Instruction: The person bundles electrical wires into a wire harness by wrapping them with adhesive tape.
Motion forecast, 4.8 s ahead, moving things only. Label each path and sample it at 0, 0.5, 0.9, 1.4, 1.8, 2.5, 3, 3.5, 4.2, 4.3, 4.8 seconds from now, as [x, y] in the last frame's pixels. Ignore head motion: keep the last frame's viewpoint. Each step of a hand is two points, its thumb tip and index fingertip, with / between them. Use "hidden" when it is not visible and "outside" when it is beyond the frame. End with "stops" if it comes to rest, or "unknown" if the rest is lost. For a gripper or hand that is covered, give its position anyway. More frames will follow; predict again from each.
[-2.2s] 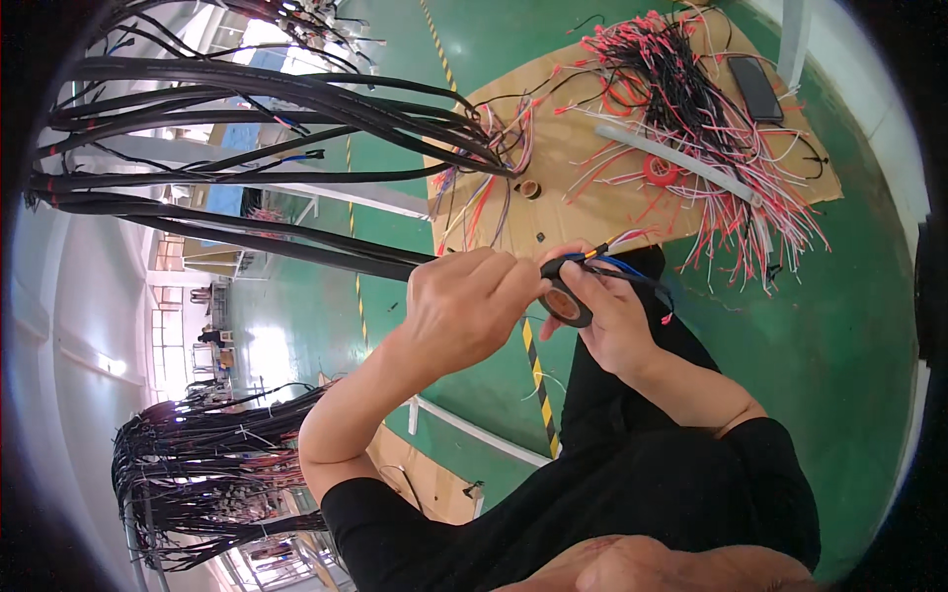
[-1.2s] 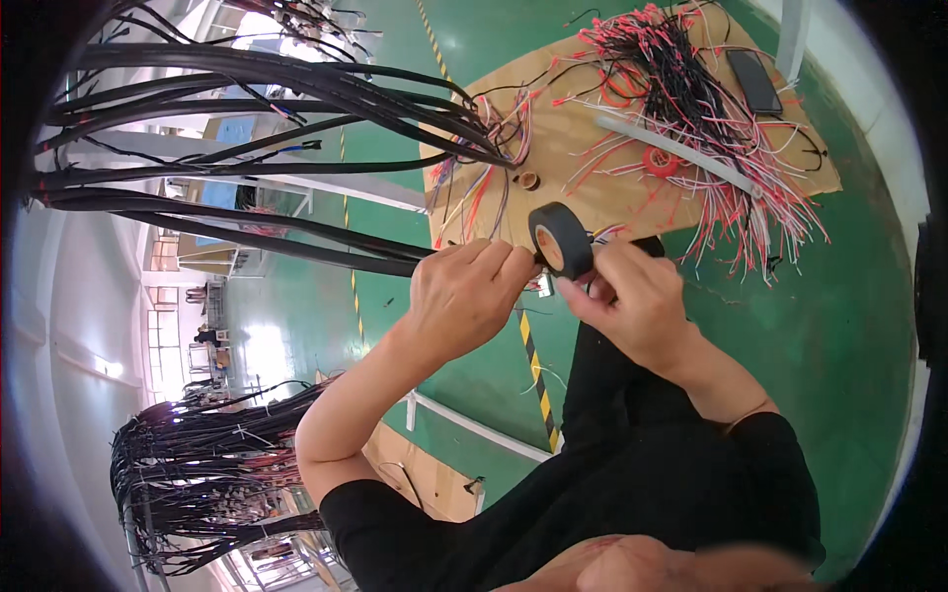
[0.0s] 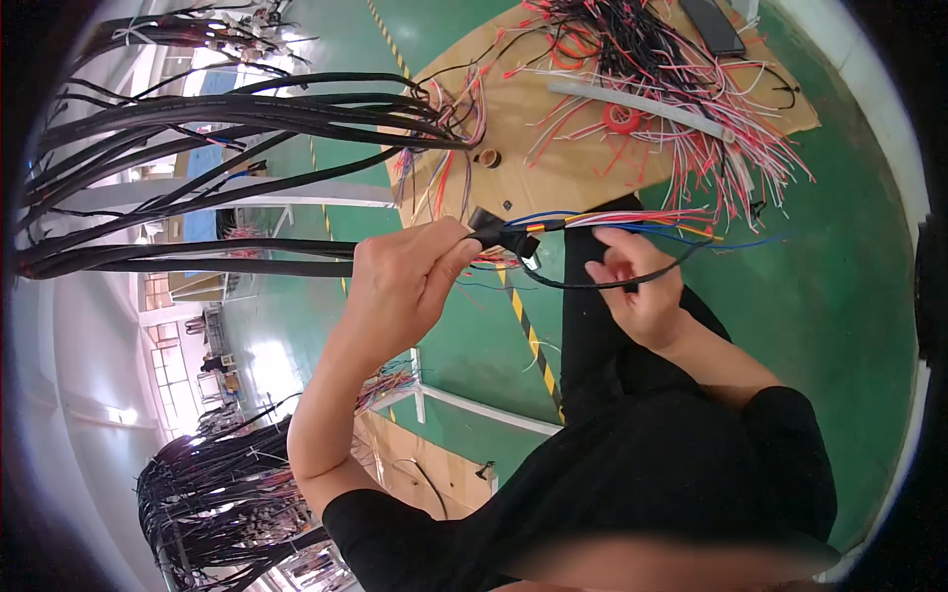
black tape roll: [501, 232] [509, 230] [516, 236] [506, 208] [512, 236] [541, 276] [543, 280] [545, 284] [518, 231] [517, 261] [533, 299]
black sleeved wire harness with coloured wire ends: [350, 268] [353, 264] [354, 265] [349, 259] [334, 275] [374, 245] [362, 269] [392, 243] [370, 277] [369, 287] [388, 258]
left hand: [474, 245]/[457, 256] [482, 236]/[458, 250] [487, 248]/[465, 260] [486, 216]/[463, 232] [474, 226]/[454, 265] [500, 241]/[492, 230] [518, 271]/[496, 270] [505, 249]/[506, 237] [507, 247]/[475, 279] [508, 263]/[483, 289] [502, 265]/[506, 242]
right hand: [591, 259]/[605, 237] [605, 252]/[607, 216] [586, 239]/[585, 225] [614, 258]/[624, 240] [516, 267]/[485, 215] [543, 226]/[515, 241] [529, 266]/[513, 249] [552, 251]/[522, 251] [523, 272]/[514, 201] [521, 286]/[496, 222] [545, 270]/[510, 272]

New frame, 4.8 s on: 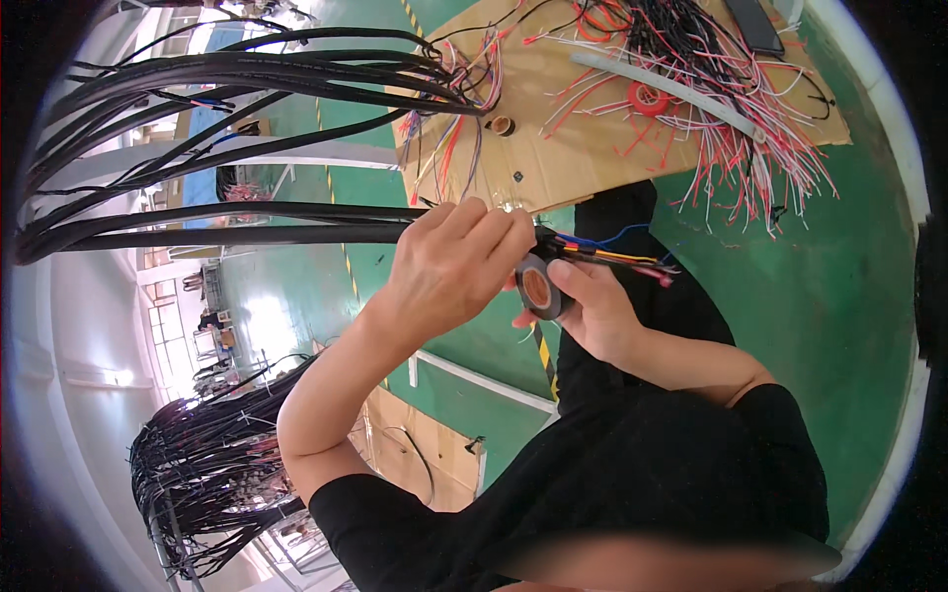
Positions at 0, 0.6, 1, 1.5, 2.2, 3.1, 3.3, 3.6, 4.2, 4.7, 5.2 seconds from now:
black tape roll: [541, 287] [546, 214] [544, 233] [520, 223] [518, 212] [535, 202] [532, 202] [536, 202] [521, 193] [526, 191] [563, 230]
black sleeved wire harness with coloured wire ends: [385, 234] [380, 232] [368, 244] [392, 226] [412, 216] [410, 214] [408, 214] [413, 211] [400, 212] [414, 211] [403, 218]
steel ruler: [673, 87] [673, 87] [673, 87] [642, 75] [645, 44] [606, 256] [606, 253] [597, 251] [587, 239] [611, 156] [629, 73]
left hand: [509, 248]/[516, 224] [521, 256]/[490, 243] [500, 253]/[486, 243] [499, 232]/[494, 222] [458, 215]/[491, 191] [445, 224]/[484, 186] [445, 223]/[484, 186] [445, 224]/[489, 192] [431, 223]/[470, 184] [480, 197]/[493, 187] [483, 213]/[462, 203]
right hand: [556, 258]/[517, 254] [601, 284]/[580, 250] [533, 248]/[520, 225] [644, 91]/[637, 67] [693, 101]/[693, 78] [685, 276]/[675, 262] [686, 273]/[676, 259] [678, 275]/[666, 258] [675, 256]/[663, 241] [567, 227]/[551, 195] [599, 218]/[591, 216]

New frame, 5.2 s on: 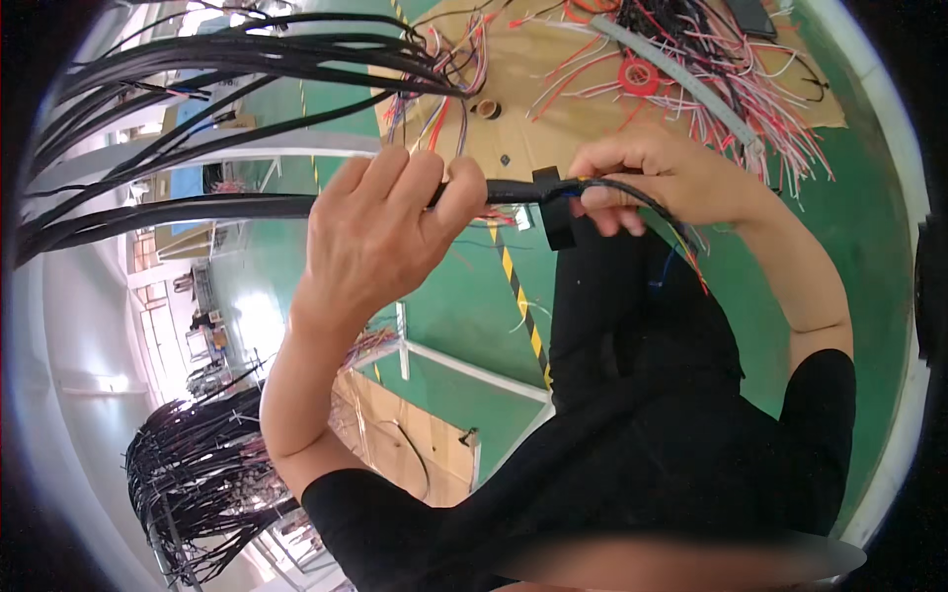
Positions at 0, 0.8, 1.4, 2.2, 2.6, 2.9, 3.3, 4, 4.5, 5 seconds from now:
black tape roll: [554, 209] [539, 147] [476, 257] [498, 253] [528, 285] [522, 278] [493, 234] [484, 188] [515, 242] [493, 197]
black sleeved wire harness with coloured wire ends: [385, 200] [291, 241] [306, 274] [305, 256] [311, 261] [321, 267] [323, 262] [312, 250] [323, 259] [320, 247]
left hand: [469, 192]/[446, 181] [451, 184]/[413, 175] [440, 253]/[403, 245] [452, 235]/[413, 234] [479, 264]/[429, 257] [488, 275]/[443, 267] [468, 240]/[457, 222] [454, 213]/[432, 221] [471, 261]/[458, 248] [459, 222]/[433, 229]
right hand: [593, 196]/[584, 194] [578, 145]/[552, 110] [509, 235]/[487, 201] [496, 227]/[482, 181] [496, 267]/[501, 230] [502, 281]/[512, 248] [545, 214]/[488, 220] [644, 323]/[632, 328] [552, 279]/[511, 231] [516, 481]/[450, 538]

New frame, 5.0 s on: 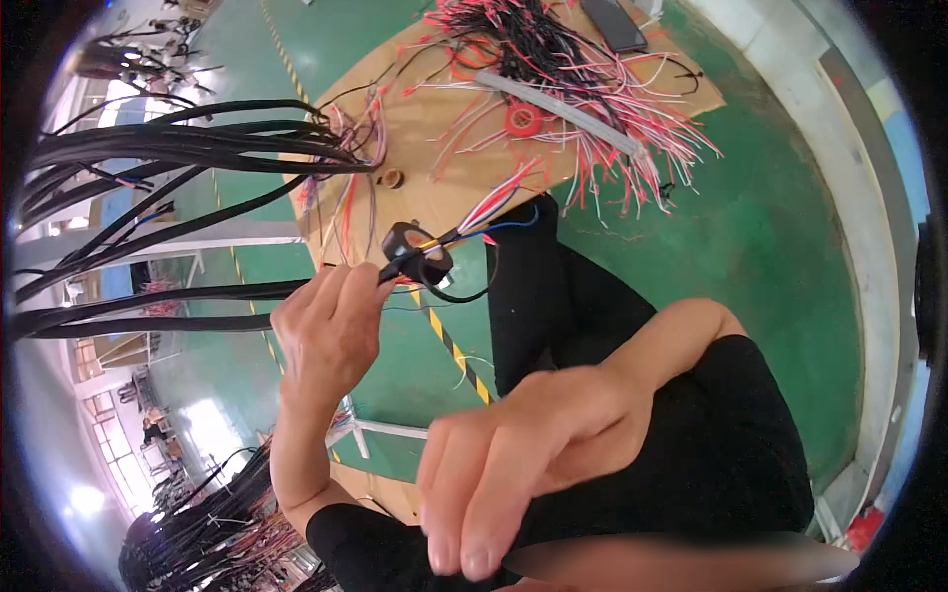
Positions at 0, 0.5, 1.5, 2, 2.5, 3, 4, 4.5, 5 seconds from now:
black tape roll: [416, 253] [446, 274] [457, 283] [446, 282] [433, 256] [426, 258] [430, 271] [427, 276] [421, 280]
black sleeved wire harness with coloured wire ends: [274, 320] [286, 331] [309, 325] [306, 323] [296, 289] [280, 288] [266, 295] [268, 295] [264, 303]
steel ruler: [570, 112] [570, 112] [570, 112] [570, 112] [556, 102] [557, 102] [532, 234] [527, 237] [512, 215]
left hand: [391, 280]/[370, 290] [409, 298]/[394, 294] [447, 342]/[412, 336] [441, 340]/[415, 331] [419, 306]/[404, 298] [413, 299]/[399, 289] [411, 312]/[388, 300] [404, 317]/[385, 304] [400, 314]/[382, 303]
right hand: [494, 463]/[456, 528] [461, 237]/[466, 224] [490, 330]/[503, 305] [485, 318]/[505, 293] [561, 125]/[566, 112] [579, 116]/[579, 102] [642, 205]/[636, 189] [633, 207]/[624, 190] [618, 185]/[604, 169]

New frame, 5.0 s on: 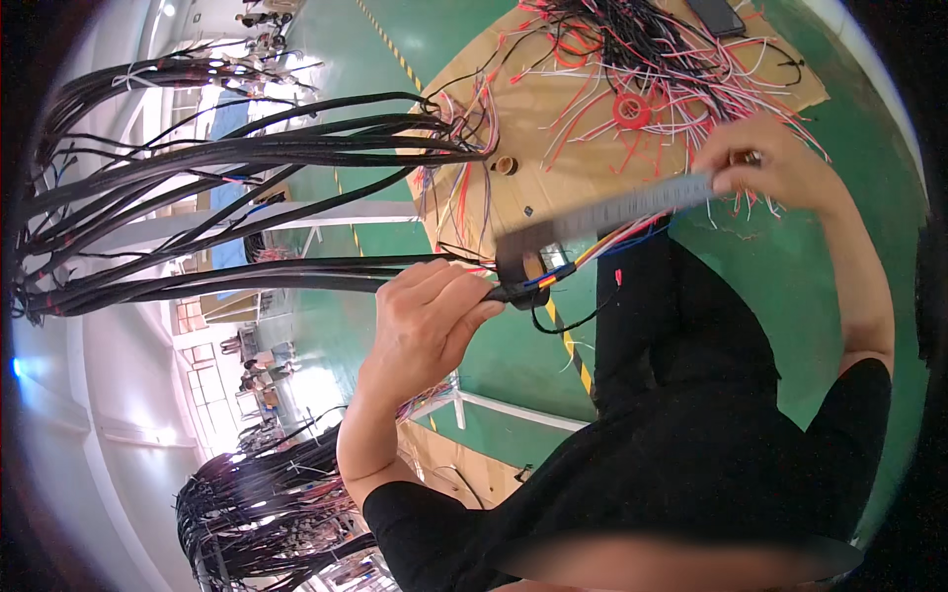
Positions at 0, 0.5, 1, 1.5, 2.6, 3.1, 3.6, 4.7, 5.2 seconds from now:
black tape roll: [520, 272] [542, 221] [574, 236] [575, 282] [578, 273] [593, 283] [599, 277] [561, 286] [553, 282]
black sleeved wire harness with coloured wire ends: [367, 284] [376, 261] [408, 270] [389, 294] [385, 299] [389, 295] [422, 274] [395, 294] [401, 306]
steel ruler: [615, 212] [675, 92] stops
left hand: [497, 303]/[481, 291] [515, 252]/[496, 244] [544, 270]/[543, 248] [532, 278]/[509, 280] [524, 260]/[503, 246] [530, 258]/[511, 247] [522, 246]/[528, 230] [519, 254]/[509, 251] [530, 295]/[519, 298]
right hand: [721, 187]/[706, 168] [566, 245]/[557, 214] [591, 176]/[595, 203] [575, 325]/[547, 246] [608, 303]/[546, 240] [603, 319]/[564, 245] [590, 227]/[571, 247] [571, 314]/[541, 246] [562, 306]/[537, 251]

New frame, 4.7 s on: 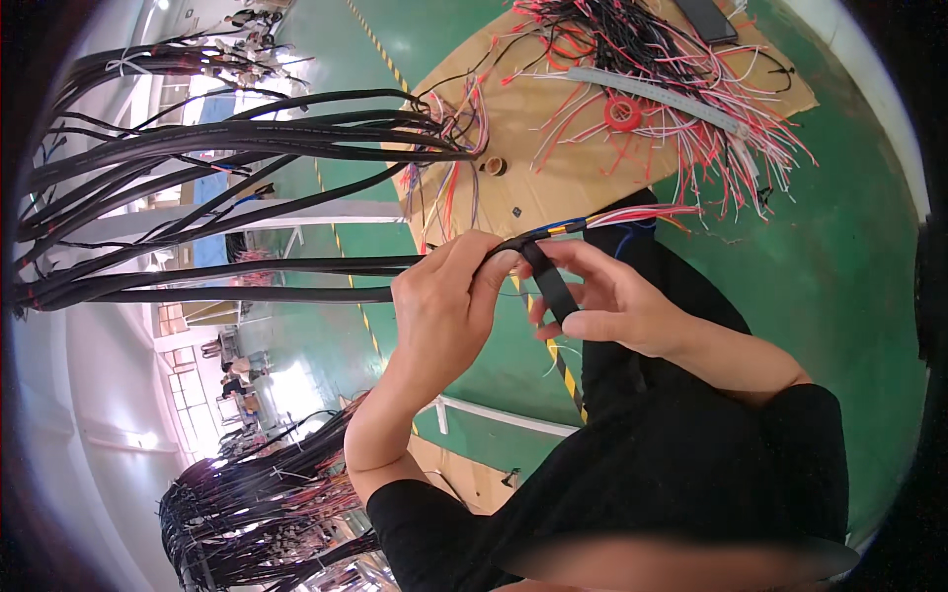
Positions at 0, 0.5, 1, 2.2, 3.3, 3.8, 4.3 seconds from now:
black tape roll: [551, 286] [544, 282] [533, 291] [563, 280] [552, 276] [571, 340] [558, 360]
black sleeved wire harness with coloured wire ends: [384, 295] [390, 307] [387, 318] [391, 294] [391, 293] [404, 331] [411, 342]
left hand: [509, 253]/[499, 251] [522, 293]/[510, 298] [522, 325]/[531, 298] [502, 249]/[501, 237] [514, 272]/[504, 260] [505, 315]/[518, 311] [512, 345]/[530, 341]
right hand: [563, 312]/[530, 246] [553, 306]/[527, 251] [529, 250]/[480, 221] [551, 327]/[546, 229] [576, 308]/[561, 287] [587, 335]/[592, 286] [582, 334]/[578, 360]

